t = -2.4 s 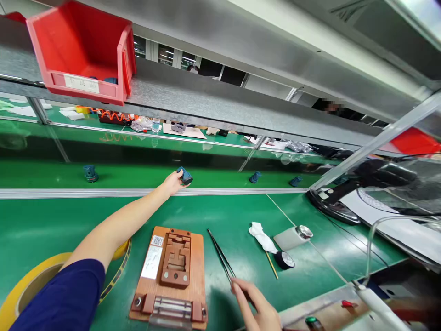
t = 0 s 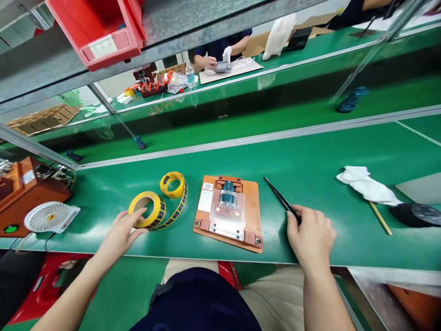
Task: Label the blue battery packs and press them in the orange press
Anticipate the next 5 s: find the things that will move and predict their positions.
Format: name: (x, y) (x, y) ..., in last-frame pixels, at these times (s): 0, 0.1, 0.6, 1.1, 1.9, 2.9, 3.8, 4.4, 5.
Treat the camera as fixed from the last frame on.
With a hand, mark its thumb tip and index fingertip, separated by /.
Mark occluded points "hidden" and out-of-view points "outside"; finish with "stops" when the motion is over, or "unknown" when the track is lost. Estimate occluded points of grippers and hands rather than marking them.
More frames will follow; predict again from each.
black tweezers: (283, 200) (284, 199) (291, 199) (338, 190) (212, 161) (258, 176) (258, 175) (306, 180) (295, 216)
clear hinged jig lid: (228, 212) (228, 212) (228, 212) (228, 212) (228, 212) (228, 212) (228, 212) (228, 212) (225, 260)
left hand: (149, 226)/(148, 209) (150, 225)/(150, 211) (179, 164)/(184, 158) (182, 160)/(179, 154) (187, 179)/(185, 180) (225, 244)/(230, 226) (226, 240)/(231, 218) (233, 223)/(231, 189) (222, 288)/(231, 285)
right hand: (291, 212)/(291, 209) (292, 213)/(292, 209) (298, 214)/(298, 211) (323, 208)/(322, 201) (204, 169)/(208, 165) (244, 184)/(245, 184) (242, 184)/(245, 184) (278, 179)/(282, 176) (271, 209)/(267, 196)

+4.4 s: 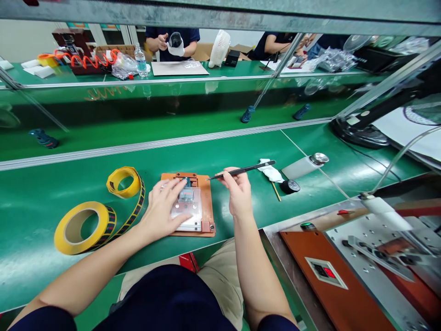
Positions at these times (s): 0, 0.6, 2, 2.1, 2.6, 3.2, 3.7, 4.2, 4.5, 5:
blue battery pack: (186, 190) (186, 190) (186, 186) (189, 188) (198, 190) (186, 194) (186, 189) (204, 183) (200, 189) (202, 189)
black tweezers: (243, 170) (237, 200) stops
clear hinged jig lid: (187, 209) (186, 252) (183, 256) stops
left hand: (191, 216)/(187, 184) (184, 281)/(193, 274) (178, 182)/(176, 165) (186, 176)/(189, 165) (199, 182)/(199, 170) (192, 179)/(186, 187) (186, 169)/(182, 179) (206, 190)/(201, 165) (207, 188)/(202, 171) (214, 200)/(206, 172)
right hand: (224, 171)/(226, 168) (220, 196)/(216, 185) (182, 204)/(189, 185) (184, 207)/(194, 186) (208, 191)/(204, 198) (192, 199)/(183, 194) (183, 211)/(185, 189) (202, 204)/(215, 180) (202, 209)/(209, 189) (211, 211)/(215, 190)

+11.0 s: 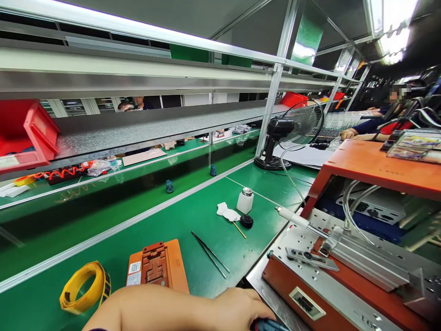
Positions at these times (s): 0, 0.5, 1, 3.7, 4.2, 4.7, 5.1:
blue battery pack: hidden (265, 322) outside hidden hidden hidden hidden
blue battery pack: hidden outside outside (42, 243) stops
blue battery pack: (170, 187) (170, 187) (170, 187) (170, 187) (170, 187) (160, 192) (149, 246)

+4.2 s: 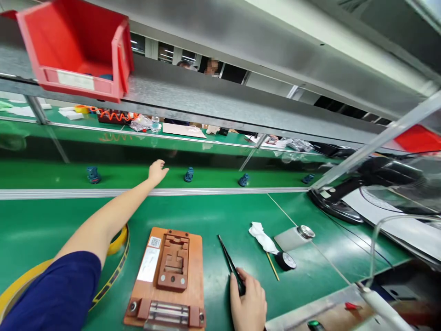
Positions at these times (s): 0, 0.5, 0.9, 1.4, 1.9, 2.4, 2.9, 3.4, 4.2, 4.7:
blue battery pack: (189, 175) (197, 176) (180, 232) (177, 247) (174, 249) stops
black tweezers: (231, 263) (232, 263) (232, 268) (232, 268) (232, 268) (232, 268) (228, 262) (231, 259) (182, 232) (175, 231)
yellow label roll with loose strip: (24, 290) (24, 290) (24, 290) (24, 290) (24, 290) (24, 290) (24, 290) (46, 299) (26, 312) (27, 306)
clear hinged jig lid: (167, 325) (167, 325) (167, 325) (167, 325) outside (165, 329) (172, 283) stops
left hand: (167, 163)/(163, 161) (199, 167)/(198, 169) (186, 206)/(197, 222) (135, 248)/(141, 248) outside outside/(158, 315) (148, 247)/(150, 234) (137, 218)/(128, 225) (127, 245)/(123, 244) (121, 231)/(126, 233)
right hand: (233, 275)/(237, 270) (235, 276)/(237, 270) (214, 268)/(216, 251) (172, 266)/(176, 229) (167, 253)/(169, 238) (185, 241)/(182, 235) (229, 276)/(233, 267) (237, 277)/(235, 270) (163, 237)/(166, 228) (154, 236)/(159, 233)

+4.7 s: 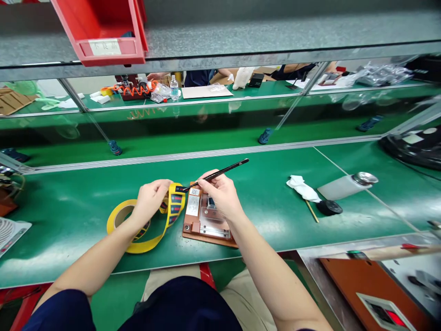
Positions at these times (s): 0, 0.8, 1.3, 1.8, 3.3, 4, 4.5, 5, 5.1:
blue battery pack: (212, 202) (212, 202) (212, 202) (212, 202) (212, 202) (213, 196) (212, 197) (227, 194) (229, 195)
black tweezers: (216, 174) (244, 178) (242, 180) (243, 180) (262, 206) stops
clear hinged jig lid: (215, 221) (215, 221) (215, 221) (215, 221) (215, 258) (215, 251) (212, 254) (214, 260) (214, 260)
left hand: (170, 180)/(173, 185) (208, 225)/(210, 214) (211, 239)/(221, 224) (211, 238)/(219, 223) (213, 279)/(223, 272) (214, 261)/(225, 261) (215, 245)/(226, 242) (229, 181)/(229, 174) (233, 184)/(232, 176)
right hand: (198, 180)/(201, 179) (230, 185)/(230, 186) (228, 186)/(229, 187) (228, 188)/(229, 187) (237, 210)/(227, 203) (219, 206)/(211, 203) (208, 206)/(219, 200) (231, 204)/(231, 198) (233, 201)/(231, 204)

